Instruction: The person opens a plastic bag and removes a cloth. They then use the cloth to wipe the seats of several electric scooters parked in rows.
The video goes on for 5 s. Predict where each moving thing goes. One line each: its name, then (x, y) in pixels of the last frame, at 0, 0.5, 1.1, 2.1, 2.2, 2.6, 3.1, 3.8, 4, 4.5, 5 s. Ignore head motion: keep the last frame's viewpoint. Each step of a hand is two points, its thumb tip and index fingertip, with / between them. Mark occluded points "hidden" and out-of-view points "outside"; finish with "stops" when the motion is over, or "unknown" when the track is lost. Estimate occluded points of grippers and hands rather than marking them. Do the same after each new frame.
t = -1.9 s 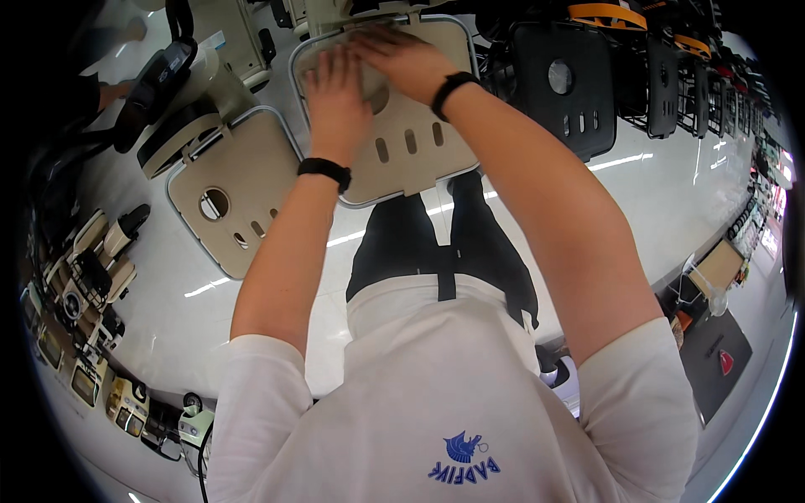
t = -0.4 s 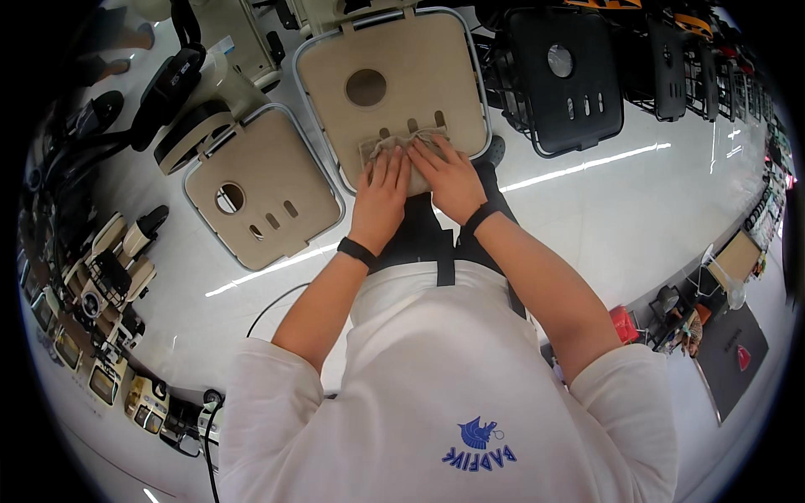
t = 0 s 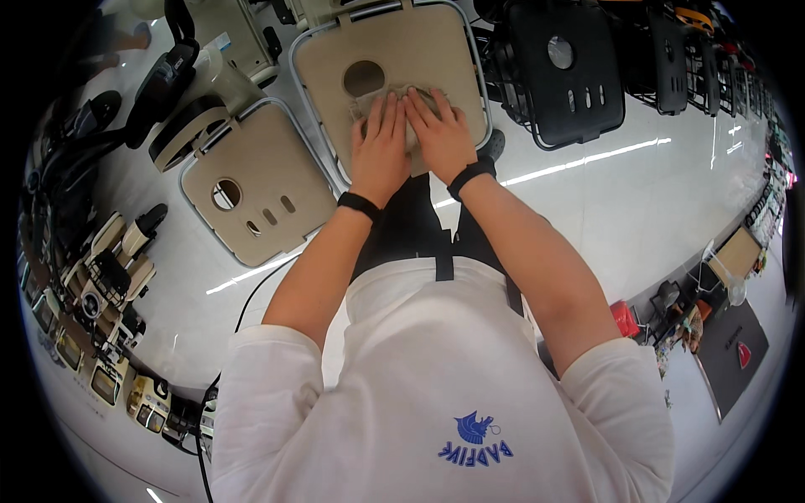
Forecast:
beige cleaning cloth: (398, 111) (426, 166) (443, 148) (447, 135) (449, 150) (435, 162) (371, 158) (337, 58) (395, 43) (454, 111) (400, 193)
left hand: (397, 151)/(401, 107) (416, 193)/(425, 155) (430, 176)/(449, 141) (438, 167)/(450, 128) (440, 179)/(450, 144) (422, 192)/(432, 163) (363, 190)/(366, 160) (342, 91)/(339, 45) (389, 70)/(395, 27) (446, 132)/(463, 100) (371, 202)/(369, 189)
right hand: (421, 131)/(407, 100) (446, 180)/(432, 153) (465, 172)/(451, 138) (469, 155)/(455, 125) (471, 167)/(456, 136) (451, 181)/(437, 151) (388, 176)/(372, 150) (360, 65)/(342, 42) (415, 52)/(398, 27) (465, 125)/(467, 98) (440, 214)/(436, 200)

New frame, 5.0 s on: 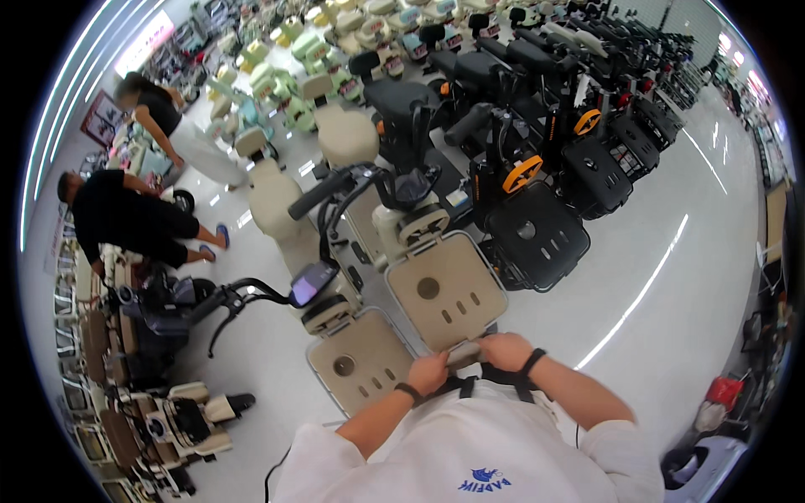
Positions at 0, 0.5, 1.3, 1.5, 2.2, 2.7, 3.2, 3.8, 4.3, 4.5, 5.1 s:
beige cleaning cloth: (463, 355) (472, 363) (487, 376) (534, 377) (576, 374) (535, 372) (509, 345) (524, 337) (538, 341) (540, 335) (558, 302)
left hand: (445, 368)/(443, 361) (412, 384)/(407, 381) (472, 396)/(465, 387) (523, 394)/(517, 375) (550, 400)/(536, 356) (527, 390)/(529, 347) (481, 348)/(485, 323) (520, 336)/(522, 327) (510, 326)/(516, 309) (512, 325)/(519, 301) (532, 326)/(546, 289)
right hand: (490, 356)/(486, 349) outside (699, 443)/(706, 431) (615, 420)/(606, 417) (570, 416)/(559, 426) (554, 394)/(555, 378) (545, 346)/(540, 335) (527, 353)/(544, 323) (580, 323)/(575, 313) (582, 321)/(578, 309) (551, 337)/(561, 310)

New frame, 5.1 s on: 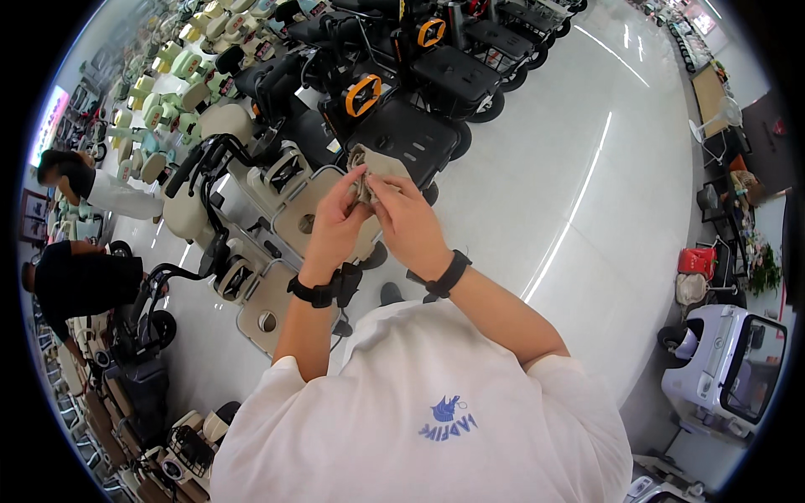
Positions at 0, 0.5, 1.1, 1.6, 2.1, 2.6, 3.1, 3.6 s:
beige cleaning cloth: (375, 174) (384, 197) (422, 204) (449, 234) (445, 229) (458, 266) (448, 282) (420, 284)
left hand: (364, 205)/(366, 169) (374, 203)/(374, 188) (310, 235)/(322, 221) (325, 265)/(347, 252) (446, 236)/(437, 224) (433, 272)/(453, 254) (395, 296)/(402, 266) (407, 271)/(401, 256)
right hand: (375, 205)/(373, 177) (394, 209)/(384, 177) (508, 174)/(495, 165) (523, 183)/(525, 171) (457, 244)/(454, 218) (477, 259)/(473, 243) (473, 273)/(473, 246) (429, 276)/(422, 246)

